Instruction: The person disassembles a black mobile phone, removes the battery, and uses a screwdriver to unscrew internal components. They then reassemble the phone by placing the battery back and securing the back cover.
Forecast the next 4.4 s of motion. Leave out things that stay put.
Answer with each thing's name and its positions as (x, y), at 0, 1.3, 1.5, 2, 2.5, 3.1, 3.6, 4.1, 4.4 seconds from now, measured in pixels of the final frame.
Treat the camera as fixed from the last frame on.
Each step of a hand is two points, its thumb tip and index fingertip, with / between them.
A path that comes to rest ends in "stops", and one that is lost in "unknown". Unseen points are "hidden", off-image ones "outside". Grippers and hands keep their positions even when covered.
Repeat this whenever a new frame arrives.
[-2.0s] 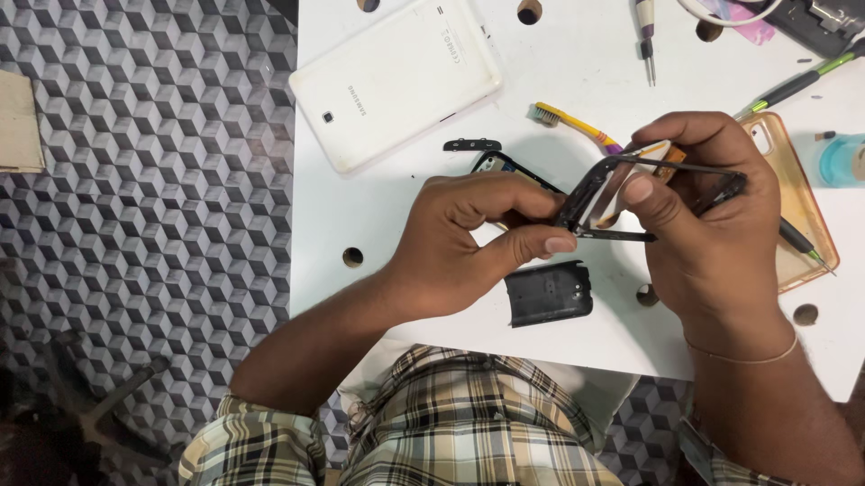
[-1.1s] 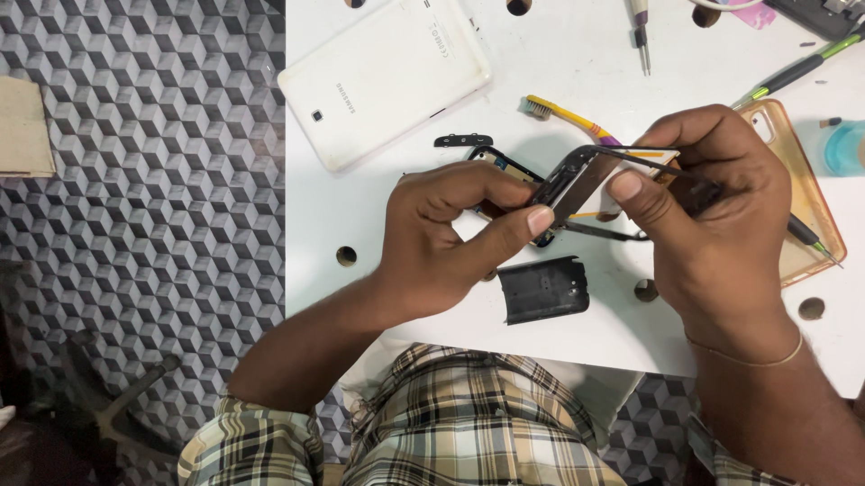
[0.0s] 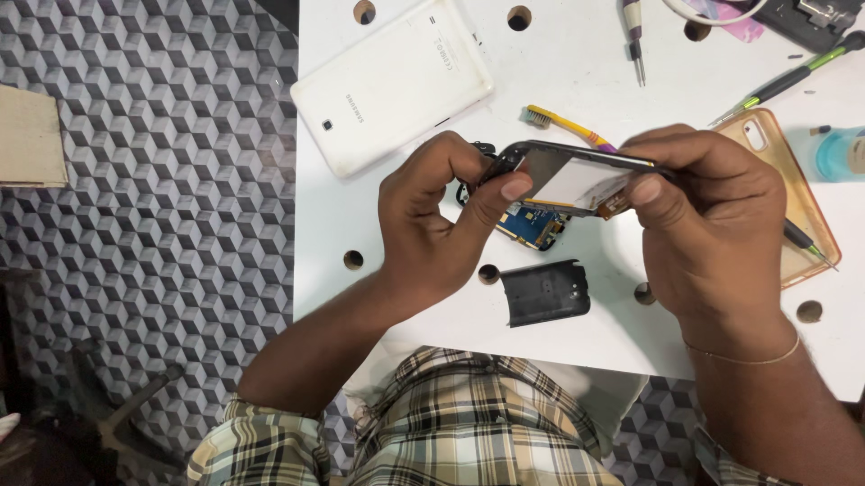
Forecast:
phone screen with black front frame: (578, 178) (571, 269) (570, 271) (572, 246) (539, 197) (542, 201) (603, 198) (590, 193) (583, 202)
left hand: (519, 181)/(486, 196) (560, 283)/(536, 255) (554, 284)/(533, 262) (553, 238)/(529, 230) (487, 175)/(491, 183) (495, 197)/(491, 190) (526, 275)/(526, 187) (552, 232)/(556, 213) (544, 206)/(556, 183)
right hand: (638, 184)/(636, 158) (602, 274)/(606, 240) (591, 268)/(601, 245) (621, 255)/(615, 197) (575, 217)/(585, 206) (570, 221)/(585, 210) (584, 234)/(611, 228) (570, 232)/(605, 143) (604, 188)/(593, 168)

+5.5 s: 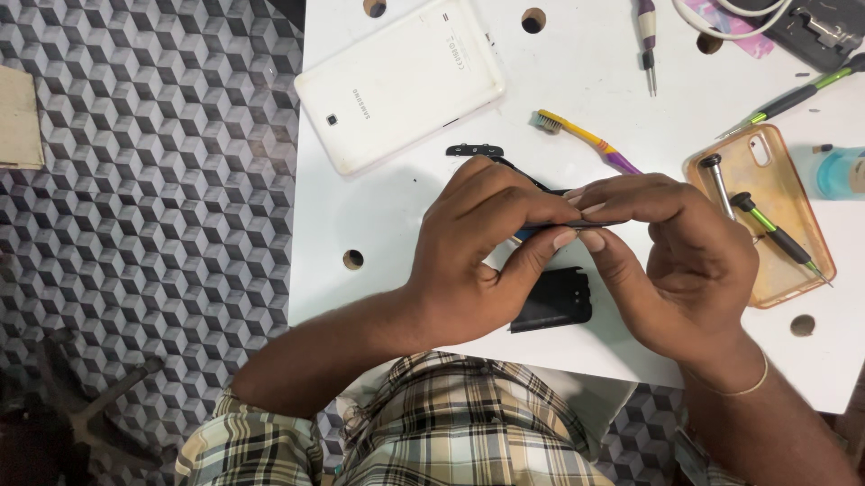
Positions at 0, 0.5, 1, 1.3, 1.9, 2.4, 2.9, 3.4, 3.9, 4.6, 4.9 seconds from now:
phone screen with black front frame: (581, 224) (590, 224) (602, 190) (592, 149) (594, 126) (611, 198) (593, 219) (614, 203) (598, 218) (589, 226) (590, 233)
left hand: (567, 233)/(566, 218) (573, 222)/(572, 203) (577, 197)/(564, 172) (538, 150)/(541, 138) (532, 158)/(547, 107) (570, 220)/(586, 181) (557, 236)/(578, 202) (566, 225)/(571, 199) (563, 230)/(574, 204) (566, 233)/(561, 214) (562, 235)/(565, 217)
right hand: (587, 235)/(600, 216) (591, 220)/(612, 207) (615, 187)/(638, 167) (638, 157)/(666, 122) (632, 158)/(663, 116) (597, 205)/(624, 172) (581, 226)/(615, 206) (613, 208)/(659, 177) (590, 229)/(610, 204) (579, 233)/(604, 214) (577, 221)/(605, 216)

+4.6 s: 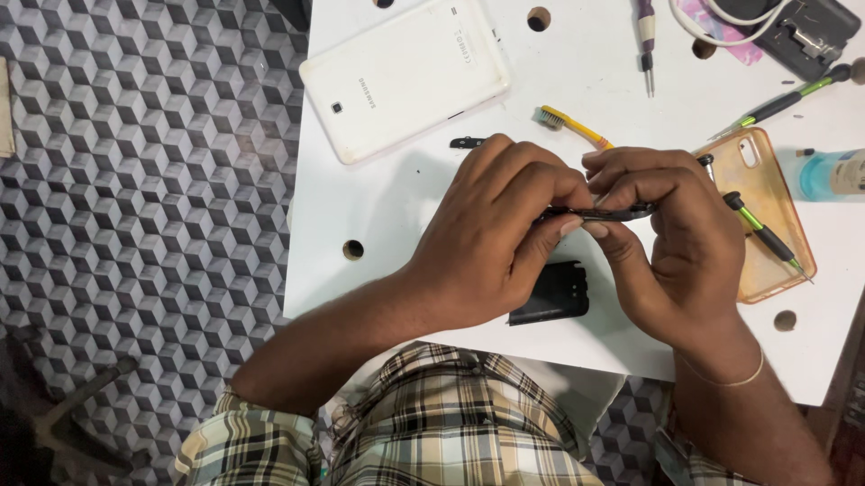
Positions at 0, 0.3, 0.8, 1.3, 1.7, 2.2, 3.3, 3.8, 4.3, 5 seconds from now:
phone screen with black front frame: (599, 215) (600, 222) (599, 231) (630, 198) (621, 165) (609, 149) (557, 185) (588, 205) (568, 270) (594, 299)
left hand: (576, 221)/(572, 203) (571, 224)/(575, 206) (539, 235)/(574, 214) (579, 198)/(584, 172) (562, 181)/(571, 161) (566, 184)/(573, 161) (536, 169)/(544, 164) (540, 191)/(542, 197) (533, 280)/(550, 260) (585, 314)/(563, 303)
right hand: (588, 222)/(613, 203) (586, 211)/(615, 204) (596, 217)/(607, 208) (649, 203)/(688, 186) (676, 190)/(677, 153) (635, 165)/(646, 133) (565, 222)/(584, 143) (621, 216)/(652, 166) (538, 285)/(604, 223) (563, 343)/(598, 243)

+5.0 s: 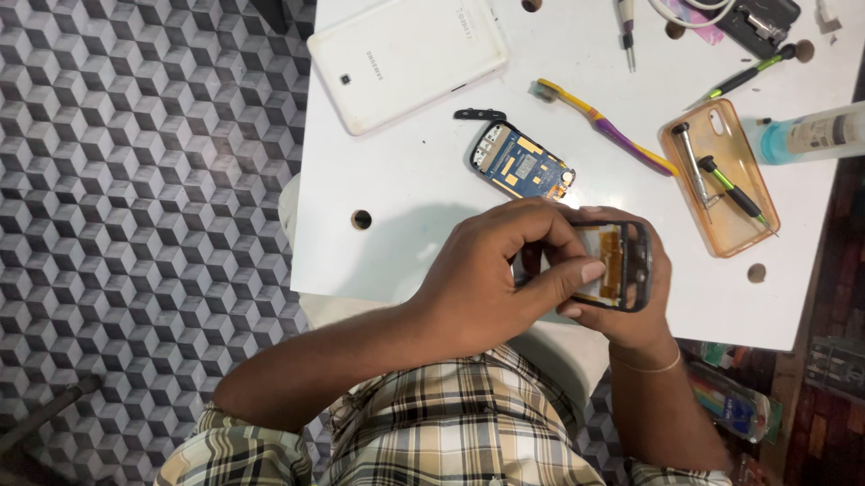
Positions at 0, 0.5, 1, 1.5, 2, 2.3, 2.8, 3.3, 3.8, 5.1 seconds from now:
phone screen with black front frame: (595, 263) (616, 175) (535, 167) (529, 167) (530, 165) (531, 158) (554, 146) (571, 145) (562, 151) (552, 175)
small black button strip: (480, 113) (480, 113) (480, 113) (480, 113) (480, 113) (488, 109) (513, 118) (556, 121) (553, 120) hidden
left hand: (591, 274)/(568, 266) (498, 203)/(484, 142) (496, 192)/(525, 95) (498, 195)/(521, 110) (492, 196)/(509, 95) (469, 125)/(479, 107) (500, 137)/(503, 125) (512, 155)/(517, 133) (507, 152)/(518, 118) (530, 190)/(542, 111)
right hand: (565, 311)/(592, 214) (586, 205)/(668, 143) (525, 205)/(549, 150) (523, 204)/(538, 148) (535, 203)/(542, 146) (529, 200)/(546, 141) (531, 182)/(577, 131) (551, 177)/(588, 134) (543, 175)/(577, 140) (551, 205)/(553, 179)

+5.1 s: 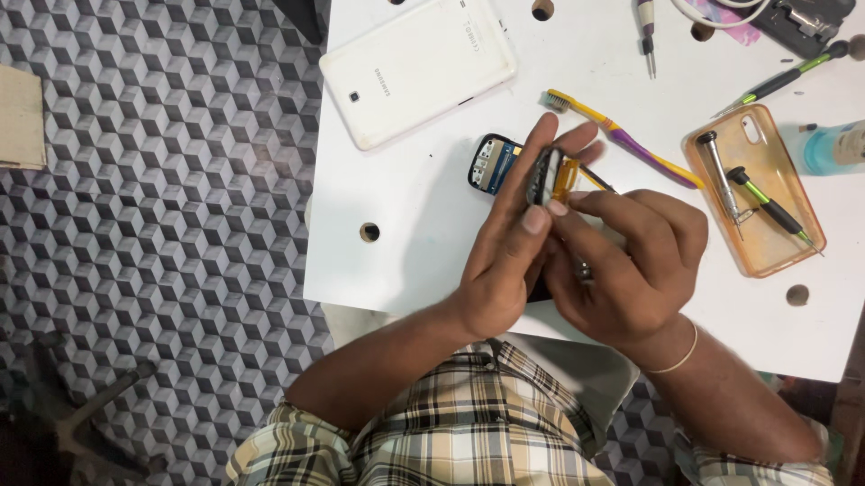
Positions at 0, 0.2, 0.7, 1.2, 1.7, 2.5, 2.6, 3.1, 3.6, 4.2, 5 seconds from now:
phone screen with black front frame: (558, 196) (543, 223) (538, 252) (534, 249) (543, 257) (515, 237) (467, 224) (421, 210) (435, 213) (427, 215) hidden
blue phone circuit board: (501, 165) (501, 165) (501, 165) (501, 165) (501, 165) (501, 165) (501, 165) (507, 177) (517, 176) hidden hidden
black phone rear housing: (495, 165) (495, 165) (495, 165) (495, 165) (495, 165) (495, 165) (495, 165) (512, 180) (525, 175) (414, 214) (394, 210)
small black button strip: hidden hidden (541, 200) (591, 212) (554, 211) hidden hidden hidden hidden hidden hidden
left hand: (533, 212)/(549, 131) (496, 185)/(557, 139) (501, 193)/(571, 177) (487, 189)/(547, 179) (525, 213)/(555, 209) (516, 216)/(523, 182) (473, 198)/(476, 169) (415, 180)/(418, 164) (421, 184)/(429, 164) (431, 216)/(445, 154) (367, 195)/(435, 136)
right hand: (559, 223)/(558, 200) (536, 270)/(549, 233) (566, 212)/(574, 190) (608, 207)/(619, 197) (577, 217)/(592, 205) (628, 181)/(640, 160) (663, 162)/(661, 149) (531, 199)/(540, 142) (544, 181)/(572, 167) (475, 234)/(460, 171) (442, 252)/(444, 176)

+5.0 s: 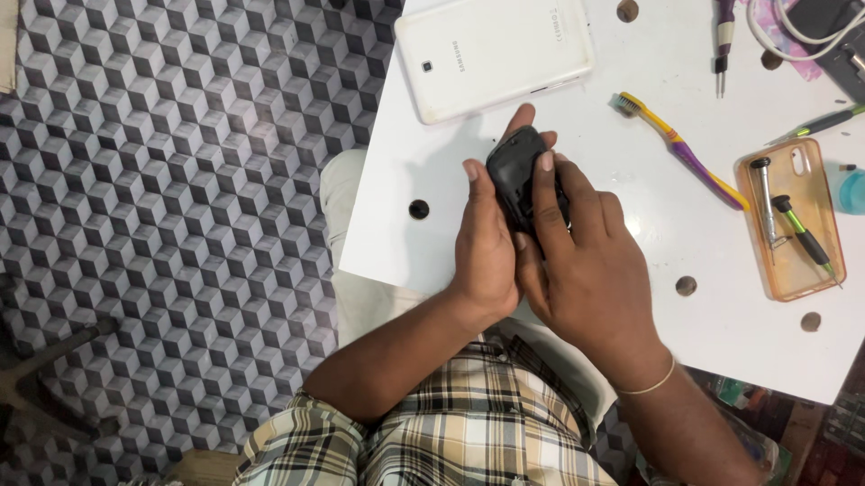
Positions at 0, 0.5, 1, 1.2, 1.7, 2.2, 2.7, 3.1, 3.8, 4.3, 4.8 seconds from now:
phone screen with black front frame: hidden hidden hidden hidden hidden hidden hidden hidden (492, 205) (508, 208) (526, 236)
black phone rear housing: (524, 182) (535, 191) (536, 190) (539, 192) (541, 191) (548, 194) (552, 199) (551, 199) (608, 197) (626, 192) (567, 203)
left hand: (461, 165)/(528, 114) (486, 172)/(536, 118) (466, 165)/(531, 121) (465, 165)/(535, 122) (488, 178)/(551, 133) (472, 169)/(547, 130) (466, 176)/(551, 133) (472, 173)/(542, 132) (532, 177)/(543, 135) (556, 185)/(550, 160) (523, 202)/(540, 149)
right hand: (521, 235)/(546, 156) (521, 249)/(575, 167) (594, 223)/(581, 196) (595, 226)/(568, 207) (580, 229)/(566, 213) (574, 252)/(610, 212) (532, 255)/(593, 211) (543, 251)/(606, 223) (612, 266)/(638, 240) (632, 263)/(658, 240) (558, 258)/(606, 239)

